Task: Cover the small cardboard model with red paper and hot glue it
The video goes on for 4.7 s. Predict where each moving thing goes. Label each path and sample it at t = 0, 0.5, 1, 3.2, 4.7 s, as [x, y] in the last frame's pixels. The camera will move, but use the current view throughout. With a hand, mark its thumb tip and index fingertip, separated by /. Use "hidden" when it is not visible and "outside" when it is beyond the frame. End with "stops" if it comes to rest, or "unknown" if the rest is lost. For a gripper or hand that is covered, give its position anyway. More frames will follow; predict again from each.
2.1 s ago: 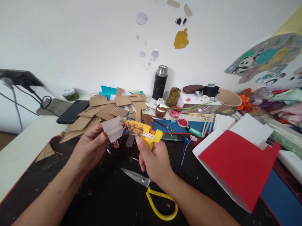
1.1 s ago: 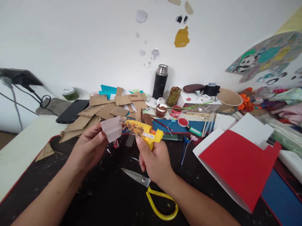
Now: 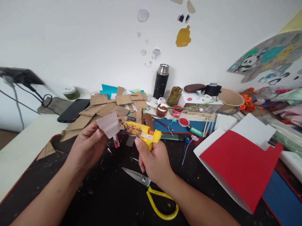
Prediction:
yellow hot glue gun: [142, 134] [141, 134] [139, 135] [71, 191] [48, 192]
folded red paper piece with white back: [109, 125] [107, 124] [103, 121] [78, 132] [149, 120]
left hand: [104, 128]/[109, 120] [101, 127]/[110, 117] [97, 125]/[105, 115] [60, 142]/[77, 128] [129, 145]/[123, 121]
right hand: [131, 137]/[141, 161] [130, 138]/[141, 162] [129, 138]/[140, 163] [56, 206]/[64, 195] [154, 121]/[158, 124]

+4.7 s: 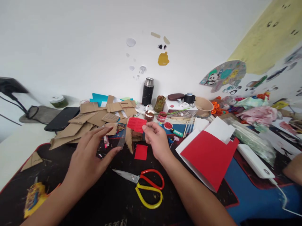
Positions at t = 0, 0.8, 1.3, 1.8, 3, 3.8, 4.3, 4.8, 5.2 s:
folded red paper piece with white back: [137, 125] [136, 138] [133, 140] [132, 139] [131, 139] [130, 139] [129, 139] [130, 138] [124, 133]
small brown cardboard model: [133, 138] [132, 129] [130, 131] [132, 131] [132, 133] [132, 132] [132, 132] [132, 132] [128, 132]
left hand: [119, 146]/[115, 127] [132, 142]/[127, 131] [130, 142]/[126, 131] [130, 143]/[127, 132] [131, 143]/[126, 131] [130, 145]/[127, 133] [129, 145]/[126, 133] [129, 145]/[126, 134] [122, 140]/[123, 131]
right hand: [141, 125]/[145, 128] [141, 136]/[144, 139] [139, 141]/[140, 142] [138, 141]/[138, 142] [136, 139]/[136, 138] [133, 140]/[135, 141] [132, 140]/[134, 141] [132, 139]/[135, 138] [140, 133]/[141, 126]

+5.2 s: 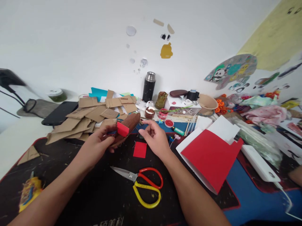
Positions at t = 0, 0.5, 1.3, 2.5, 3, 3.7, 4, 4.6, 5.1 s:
folded red paper piece with white back: [123, 129] [117, 129] [122, 136] [120, 138] [119, 138] [120, 140] [121, 138] [121, 136] [122, 139]
small brown cardboard model: [126, 129] [122, 130] [127, 136] [126, 138] stops
left hand: [120, 137]/[122, 128] [112, 136]/[117, 132] [122, 140]/[124, 136] [121, 142]/[123, 138] [123, 141]/[122, 137] [119, 143]/[121, 138] [117, 140]/[120, 137] [117, 141]/[119, 132] [120, 145]/[121, 132]
right hand: [139, 130]/[141, 123] [131, 140]/[134, 118] [132, 141]/[130, 127] [131, 142]/[127, 129] [129, 143]/[127, 129] [123, 148]/[120, 134] [125, 145]/[121, 133] [125, 142]/[121, 132] [128, 144]/[123, 134]

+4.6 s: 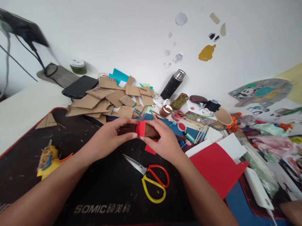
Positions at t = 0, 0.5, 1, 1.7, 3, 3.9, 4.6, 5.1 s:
folded red paper piece with white back: [141, 129] [142, 132] [145, 140] [145, 141] [144, 138] [144, 137] [139, 129] [139, 132]
small brown cardboard model: [144, 131] [145, 133] [148, 135] [149, 136] [148, 136] [148, 137] [143, 132] [143, 135]
left hand: [140, 134]/[139, 124] [140, 138]/[141, 124] [138, 139]/[143, 129] [138, 140]/[144, 131] [140, 140]/[139, 131] [141, 138]/[141, 129] [138, 133]/[136, 126] [143, 142]/[138, 126]
right hand: [142, 136]/[142, 125] [145, 138]/[143, 127] [150, 143]/[148, 131] [149, 143]/[146, 130] [147, 142]/[145, 129] [147, 142]/[145, 128] [139, 137]/[140, 125] [141, 139]/[141, 126]

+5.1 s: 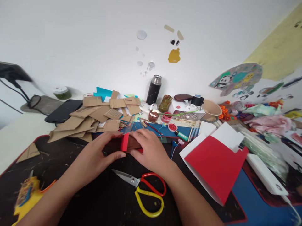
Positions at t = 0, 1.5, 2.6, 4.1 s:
folded red paper piece with white back: [125, 142] [128, 141] [126, 135] [128, 136]
small brown cardboard model: [129, 144] [132, 142] [130, 137] [132, 141]
left hand: [127, 151]/[123, 136] [133, 148]/[126, 138] [134, 144]/[125, 137] [129, 136]/[127, 138]
right hand: [129, 149]/[126, 135] [135, 147]/[129, 135] [132, 144]/[128, 129] [133, 140]/[128, 133]

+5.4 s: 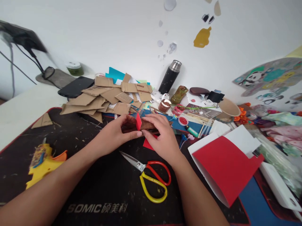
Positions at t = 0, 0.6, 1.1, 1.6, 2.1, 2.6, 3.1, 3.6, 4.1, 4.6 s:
left hand: [147, 133]/[139, 125] [144, 131]/[138, 126] [143, 129]/[138, 126] [142, 126]/[138, 126] [145, 125]/[136, 125] [144, 126]/[136, 125] [142, 130]/[140, 125] [146, 132]/[140, 125] [145, 133]/[138, 126] [142, 133]/[138, 126]

